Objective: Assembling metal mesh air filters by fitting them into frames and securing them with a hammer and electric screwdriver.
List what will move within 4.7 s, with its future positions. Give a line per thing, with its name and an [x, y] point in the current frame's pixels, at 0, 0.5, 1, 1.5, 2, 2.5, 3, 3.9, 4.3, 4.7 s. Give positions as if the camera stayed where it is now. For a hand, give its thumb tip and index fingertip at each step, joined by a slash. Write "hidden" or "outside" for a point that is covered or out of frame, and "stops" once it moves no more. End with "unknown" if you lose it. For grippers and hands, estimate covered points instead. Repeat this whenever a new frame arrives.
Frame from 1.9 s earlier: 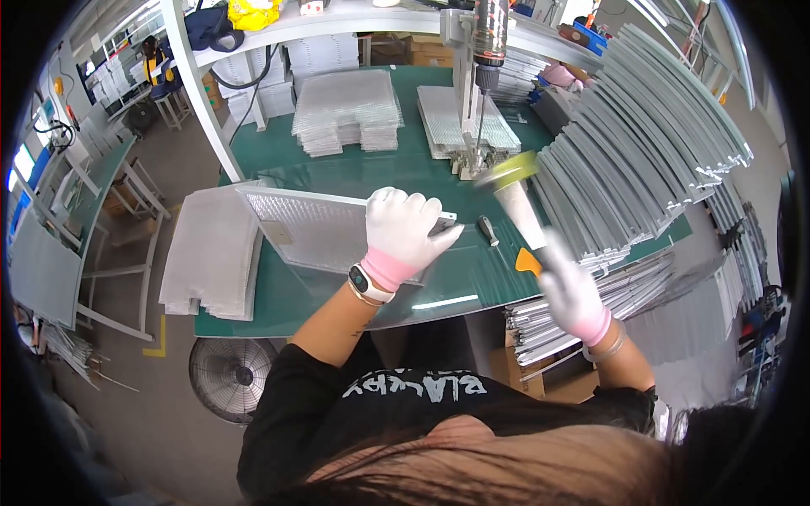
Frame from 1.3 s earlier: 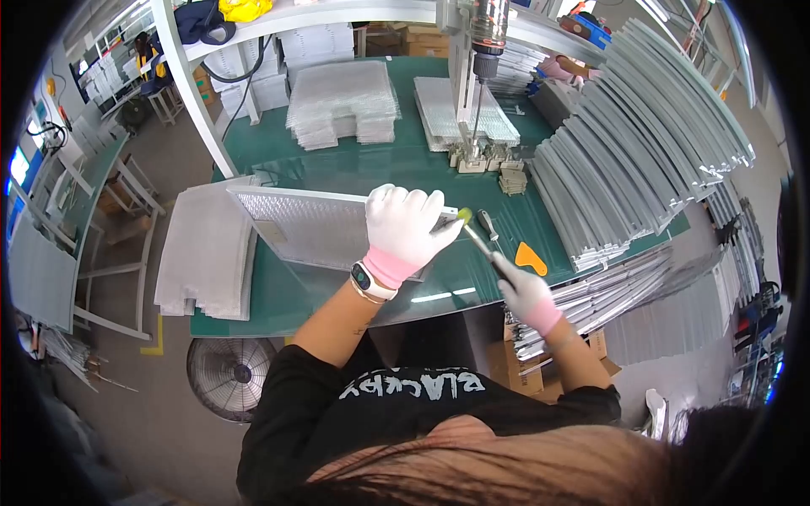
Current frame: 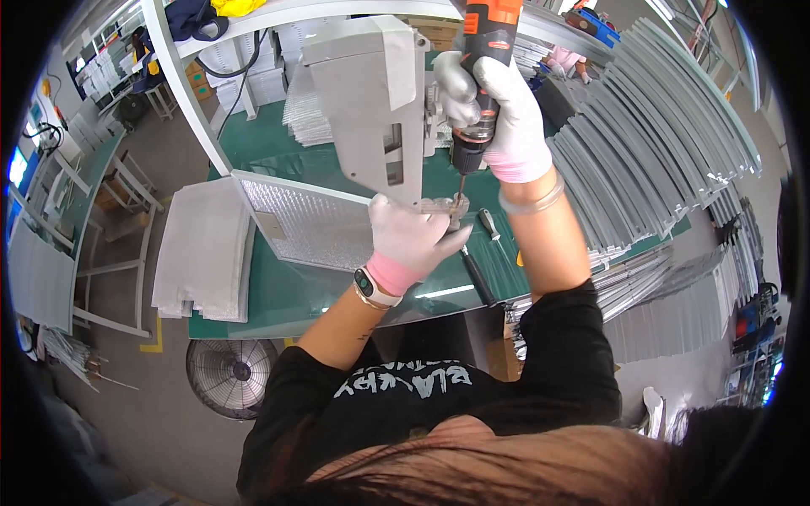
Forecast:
framed metal mesh filter: [329, 224] [310, 226] [310, 255] [338, 281] [349, 308] [429, 353] [429, 352] [430, 356] [432, 356] [409, 333]
orange and black electric screwdriver with screw feeder: [481, 86] [459, 79] [471, 93] [502, 78] [491, 107] [478, 176] [478, 182] [491, 241] [478, 242] [517, 95]
left hand: [459, 229]/[445, 216] [458, 238]/[455, 221] [457, 247]/[447, 234] [391, 348]/[374, 348] [321, 290]/[297, 270] [419, 334]/[404, 328] [414, 336]/[402, 327] [421, 343]/[419, 326] [421, 342]/[425, 320] [400, 301]/[386, 300]
right hand: [492, 55]/[464, 25] [479, 69]/[404, 34] [502, 94]/[403, 49] [533, 38]/[511, 37] [504, 84]/[467, 29] [477, 185]/[453, 109] [480, 184]/[452, 126] [483, 270]/[468, 203] [477, 271]/[449, 206] [511, 78]/[513, 51]

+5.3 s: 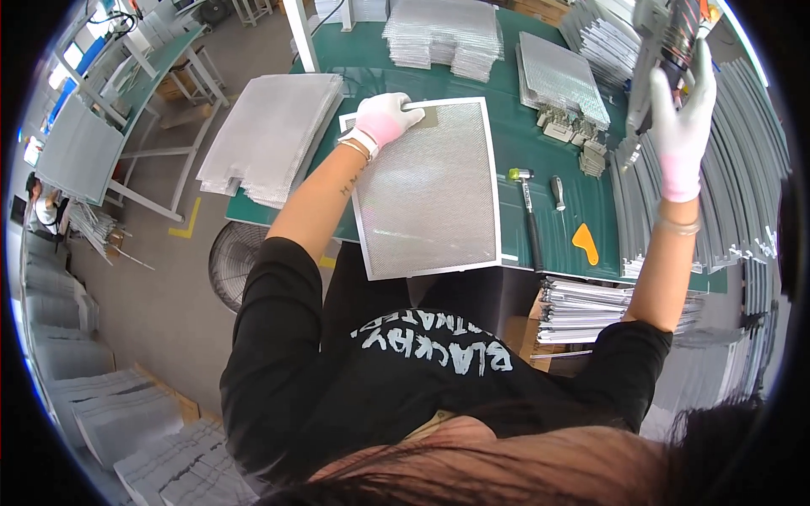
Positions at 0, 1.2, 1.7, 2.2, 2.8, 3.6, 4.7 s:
mallet with yellow-green head: [528, 213] [544, 225] [585, 210] [512, 192] [604, 180] [578, 165] [540, 207]
framed metal mesh filter: [427, 190] [427, 208] [401, 162] [417, 140] [398, 127] [391, 128] [408, 153]
orange and black electric screwdriver with screw feeder: [677, 44] [663, 13] stops
left hand: [425, 112]/[410, 108] [367, 249]/[394, 246] [467, 176]/[469, 157] [496, 137]/[483, 128] [504, 150]/[492, 126] [501, 152]/[485, 140] [404, 242]/[389, 199]
right hand: [663, 69]/[703, 48] [537, 255]/[549, 233] [564, 258]/[583, 223] [490, 233]/[492, 219] [585, 236]/[610, 195] [595, 228]/[601, 180] [542, 242]/[551, 218]

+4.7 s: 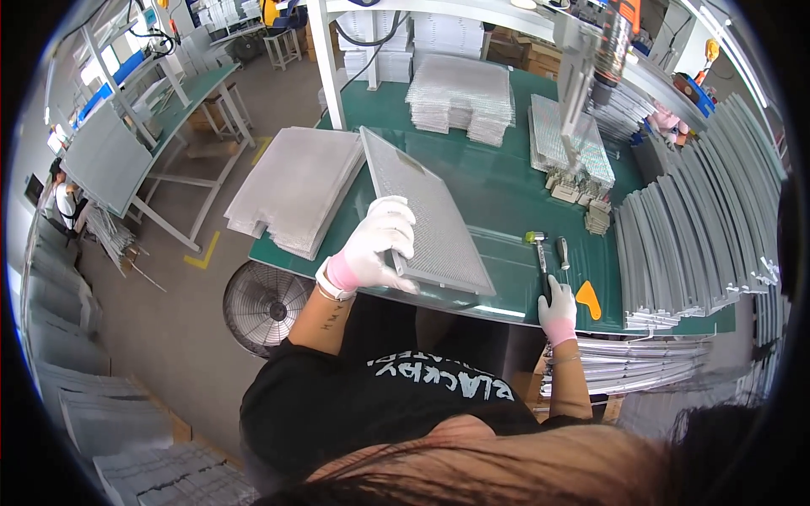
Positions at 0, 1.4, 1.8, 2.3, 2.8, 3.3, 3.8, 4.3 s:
mallet with yellow-green head: [543, 266] [432, 314] [476, 277] [542, 270] stops
framed metal mesh filter: [424, 218] [438, 234] [439, 234] [413, 275] [462, 264] [671, 311] hidden [774, 167]
fine notched mesh sheet: [294, 186] [294, 186] [294, 186] [294, 186] [294, 186] [294, 186] [312, 178] [312, 178]
left hand: [416, 295]/[405, 257] [397, 313]/[406, 261] [402, 310]/[411, 264] [302, 247]/[320, 247] [352, 175]/[356, 160] [319, 232]/[291, 207] [302, 231]/[276, 211] [262, 203]/[250, 202]
right hand: [545, 298]/[554, 275] [465, 348]/[453, 321] [495, 312]/[491, 283] [555, 267]/[562, 251] [558, 296]/[565, 264] [710, 407]/[732, 386] unknown

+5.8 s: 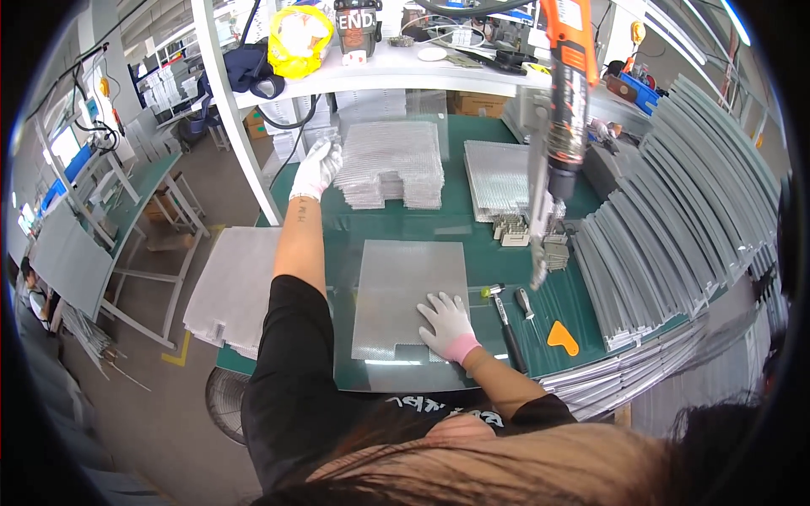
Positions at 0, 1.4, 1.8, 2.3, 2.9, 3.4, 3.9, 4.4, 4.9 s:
notched expanded metal mesh sheet: [390, 149] [405, 299] [406, 298] [407, 305] [407, 305] [407, 305] [407, 305] hidden hidden
shiny coarse mesh sheet: [504, 175] [504, 175] [504, 175] [504, 175] [513, 168] [516, 138] [379, 258] [407, 301] [406, 302]
left hand: [324, 144]/[324, 135] [373, 333]/[342, 301] [374, 332]/[343, 300] [379, 333]/[369, 305] [344, 354]/[323, 324] [374, 352]/[362, 321] [363, 331]/[357, 308] [380, 341]/[357, 309] [381, 343]/[359, 312]
right hand: [423, 328]/[422, 304] [451, 335]/[465, 305] [452, 331]/[463, 305] [485, 225]/[495, 205] [488, 192]/[507, 184] [536, 186]/[559, 176] [458, 339]/[477, 300] [455, 344]/[471, 312] [455, 345]/[467, 318]

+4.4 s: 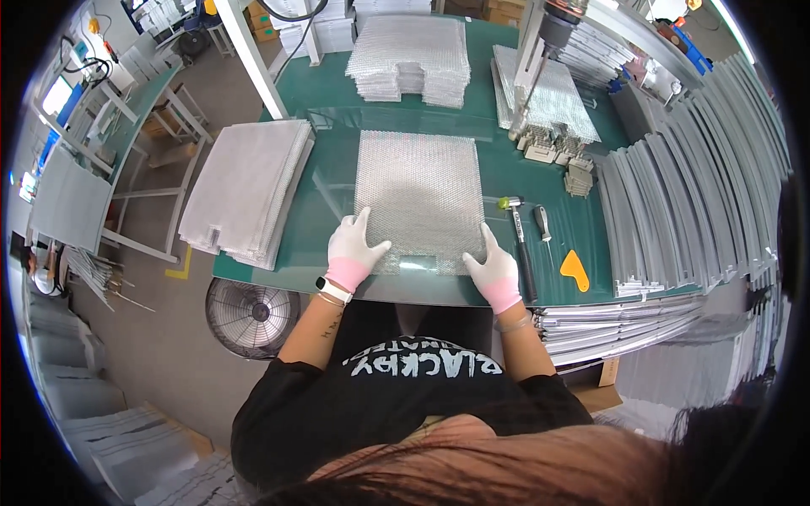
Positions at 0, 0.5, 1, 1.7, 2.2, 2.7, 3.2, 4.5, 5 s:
shiny coarse mesh sheet: [419, 202] [418, 203] [423, 202] [423, 233] [421, 232] [423, 236] [423, 237] [420, 239] [434, 265]
grey plastic latch: hidden hidden hidden [583, 177] [472, 292] [424, 317] [423, 316] [423, 316] [465, 333]
left hand: [386, 244]/[364, 207] [386, 247]/[365, 211] [387, 248]/[383, 207] [377, 326]/[369, 301] [389, 300]/[400, 304] [391, 300]/[404, 305] [392, 302]/[403, 309] [413, 346]/[419, 341] [465, 315]/[475, 279]
right hand: [466, 256]/[486, 223] [465, 256]/[481, 230] [570, 178]/[581, 180] [562, 182]/[585, 175] [478, 295]/[476, 281] [437, 311]/[427, 312] [433, 313]/[425, 319] [438, 311]/[429, 312] [481, 317]/[466, 315]

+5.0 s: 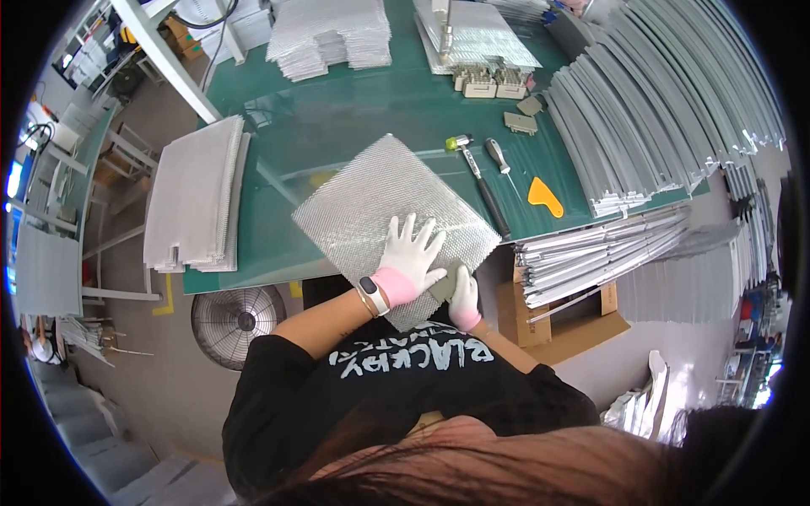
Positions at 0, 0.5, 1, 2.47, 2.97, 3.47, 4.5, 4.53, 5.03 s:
shiny coarse mesh sheet: [395, 225] [399, 210] [404, 200] [379, 171] [379, 171] [375, 189] [353, 147] [348, 149] [349, 160]
grey plastic latch: [443, 286] [430, 270] [378, 229] [378, 229] [378, 229] [362, 250] [359, 196] [358, 200] [363, 206]
bendable aluminum frame strip: hidden hidden [569, 300] [417, 311] [402, 357] [400, 343] [404, 327] [406, 327] [410, 336]
left hand: [441, 269]/[441, 229] [415, 246]/[426, 224] [421, 291]/[430, 247] [249, 261]/[295, 260] [299, 300]/[320, 307] [401, 269]/[416, 265] [413, 184]/[424, 179] [413, 185]/[425, 180] [282, 216]/[286, 201]
right hand: [459, 268]/[443, 270] [417, 282]/[413, 289] [534, 314]/[531, 320] [600, 303]/[584, 296] [544, 130]/[527, 141] [437, 228]/[432, 224] [431, 206]/[429, 181] [430, 201]/[427, 176] [422, 182]/[419, 177]

